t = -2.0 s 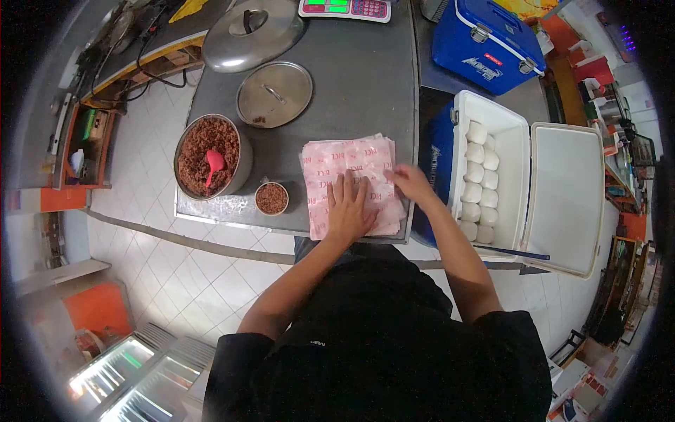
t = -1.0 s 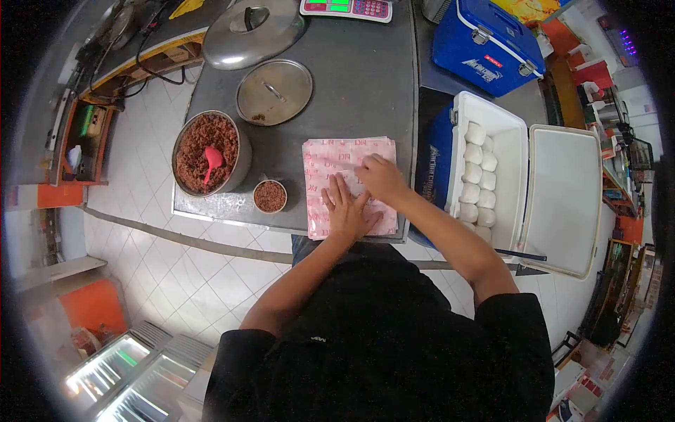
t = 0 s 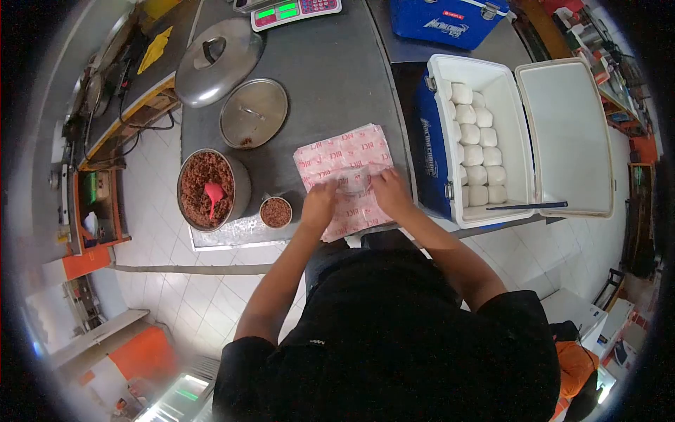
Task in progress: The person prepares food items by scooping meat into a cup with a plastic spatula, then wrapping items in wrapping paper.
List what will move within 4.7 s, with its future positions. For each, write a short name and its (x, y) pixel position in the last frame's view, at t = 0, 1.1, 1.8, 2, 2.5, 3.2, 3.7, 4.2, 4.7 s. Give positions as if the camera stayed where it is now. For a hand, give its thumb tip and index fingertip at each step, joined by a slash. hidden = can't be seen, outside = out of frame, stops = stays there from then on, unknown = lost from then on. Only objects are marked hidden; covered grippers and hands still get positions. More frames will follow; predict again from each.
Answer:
small white cup: (276, 212) (276, 212) (276, 212) (276, 212) (278, 207) (355, 181) (293, 206) (253, 235) (161, 229)
pink printed wrapping paper: (353, 185) (364, 168) (465, 201) (469, 198) (469, 197) (467, 199) (469, 199) hidden hidden
left hand: (334, 198)/(333, 186) (380, 165)/(364, 154) (361, 215)/(344, 187) (294, 233)/(254, 228) (302, 208)/(251, 203) (353, 192)/(354, 165) (312, 218)/(285, 194) (243, 257)/(250, 228) (143, 238)/(147, 226)
right hand: (376, 187)/(376, 181) (373, 180)/(375, 170) (464, 200)/(460, 187) (469, 199)/(466, 190) (466, 190)/(463, 183) (464, 199)/(455, 189) (467, 198)/(463, 192) (467, 164)/(469, 155) (203, 203)/(210, 198)

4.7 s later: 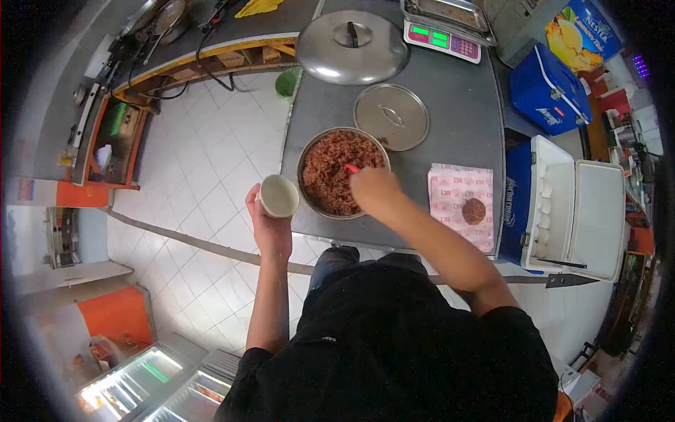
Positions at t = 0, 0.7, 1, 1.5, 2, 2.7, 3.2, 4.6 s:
small white cup: (278, 196) (295, 193) (299, 178) (326, 162) (315, 164) (324, 170) (323, 167) (391, 220)
pink plastic spatula: (353, 170) (359, 170) (369, 170) (361, 140) (376, 174) (335, 168) (337, 169) (353, 177)
left hand: (255, 199)/(259, 184) (279, 173)/(295, 180) (282, 162)/(293, 160) (308, 151)/(330, 145) (292, 151)/(307, 144) (308, 154)/(323, 150) (304, 154)/(319, 147) (463, 253)/(465, 237)
right hand: (360, 187)/(365, 184) (364, 177)/(370, 178) (377, 173)/(378, 175) (374, 160)/(379, 163) (386, 184)/(396, 189) (346, 197)/(347, 190) (348, 191)/(348, 196) (489, 253)/(488, 244)

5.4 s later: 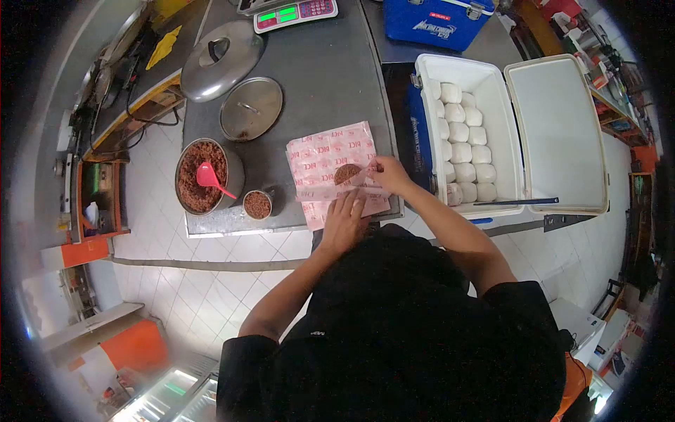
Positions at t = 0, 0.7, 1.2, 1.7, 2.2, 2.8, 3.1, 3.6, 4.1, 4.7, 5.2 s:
pink printed wrapping paper: (340, 177) (338, 172) (334, 166) (334, 169) (337, 167) (342, 165) (349, 165) (384, 163) (499, 176) (479, 194) (484, 196)
left hand: (367, 217)/(363, 198) (373, 216)/(353, 185) (371, 207)/(356, 176) (372, 198)/(353, 175) (336, 196)/(340, 178) (327, 168)/(328, 166) (333, 173)/(332, 173) (375, 156)/(362, 140) (345, 194)/(329, 163) (456, 192)/(460, 180) (450, 184)/(452, 181)
right hand: (367, 174)/(371, 171) (374, 193)/(381, 190) (365, 142)/(360, 126) (349, 180)/(350, 177) (354, 196)/(356, 182) (358, 164)/(359, 161) (348, 159)/(351, 157) (371, 174)/(377, 167) (479, 174)/(487, 162) (469, 194)/(466, 184) (473, 189)/(468, 184)

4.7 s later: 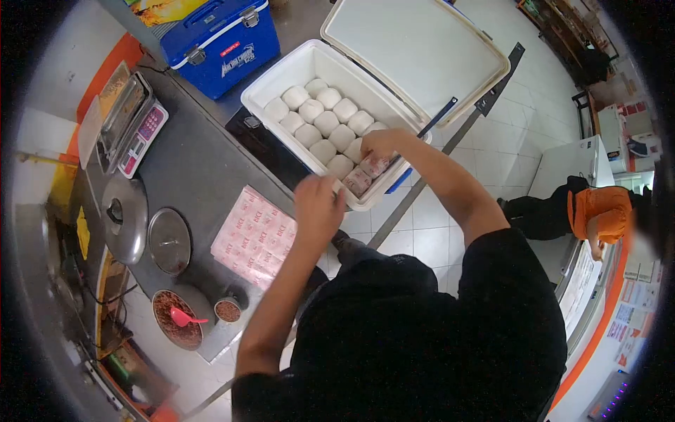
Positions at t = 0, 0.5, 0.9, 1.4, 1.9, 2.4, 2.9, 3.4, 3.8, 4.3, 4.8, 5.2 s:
small white cup: (229, 309) (229, 309) (229, 309) (229, 309) (228, 307) (267, 240) (180, 329) (160, 361) (174, 347) (194, 342) (177, 339) (172, 328)
pink plastic spatula: (182, 318) (182, 318) (182, 318) (182, 318) (182, 318) (182, 318) (182, 318) (182, 318) (178, 326) (188, 340) (167, 342) (152, 335)
left hand: (341, 193)/(334, 181) (350, 174)/(351, 169) (351, 178)/(351, 175) (307, 254)/(290, 244) (238, 301)/(211, 321) (266, 254)/(253, 232) (186, 341)/(174, 332) (153, 377)/(146, 364) (158, 357)/(159, 345) (181, 349)/(181, 343) (163, 347)/(164, 338) (157, 339)/(158, 327)
right hand: (375, 165)/(366, 159) (372, 161)/(365, 159) (376, 155)/(367, 155) (375, 168)/(359, 159) (306, 168)/(294, 151) (301, 190)/(290, 171) (228, 276)/(218, 263) (191, 311)/(201, 308) (186, 326)/(190, 316) (198, 343)/(204, 341) (179, 338)/(182, 333) (173, 335)/(179, 332)

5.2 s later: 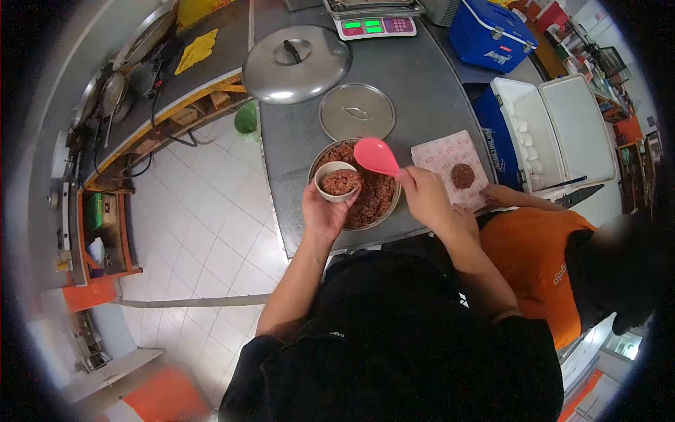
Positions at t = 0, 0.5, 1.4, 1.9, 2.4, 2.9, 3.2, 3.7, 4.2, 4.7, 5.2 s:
small white cup: (337, 181) (323, 183) (300, 199) (333, 195) (336, 186) (322, 205) (304, 243) (357, 218) (359, 223) stops
pink plastic spatula: (378, 157) (377, 185) (347, 206) (352, 184) (350, 184) (364, 182) (352, 184) stops
left hand: (317, 177)/(334, 164) (300, 177)/(310, 168) (275, 191)/(289, 183) (313, 181)/(324, 178) (314, 177)/(326, 169) (296, 197)/(309, 184) (317, 262)/(297, 228) (374, 230)/(340, 216) (454, 223)/(458, 214) (479, 223)/(482, 203) (481, 199)/(475, 175)
right hand: (396, 180)/(395, 183) (395, 189)/(403, 194) (364, 218)/(372, 218) (373, 201)/(369, 188) (375, 198)/(372, 202) (382, 192)/(389, 190) (387, 181)/(404, 159) (462, 205)/(466, 199) (481, 215)/(479, 205) (485, 171)/(486, 168) (484, 177)/(483, 176)

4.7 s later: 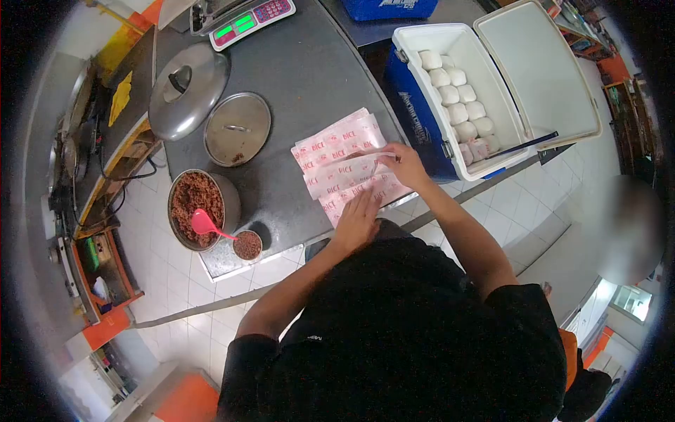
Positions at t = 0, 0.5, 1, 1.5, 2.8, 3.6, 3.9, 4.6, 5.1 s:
small white cup: (248, 245) (248, 245) (248, 245) (248, 245) (248, 245) (248, 245) (248, 245) (253, 244) (313, 270)
pink printed wrapping paper: (344, 167) (348, 155) (339, 150) (341, 167) (360, 151) (501, 137) (492, 144) (511, 176) hidden
left hand: (379, 224)/(377, 201) (379, 195)/(363, 168) (380, 190)/(365, 160) (346, 197)/(338, 168) (351, 163)/(353, 159) (353, 189)/(333, 147) (254, 247)/(225, 240) (263, 244)/(236, 226) (321, 286)/(305, 243)
right hand: (380, 159)/(384, 154) (387, 162)/(391, 160) (364, 148)/(362, 141) (353, 190)/(359, 170) (363, 156)/(369, 161) (488, 128)/(492, 113) (490, 143)/(487, 134) (375, 233)/(381, 216) (335, 253)/(311, 244)

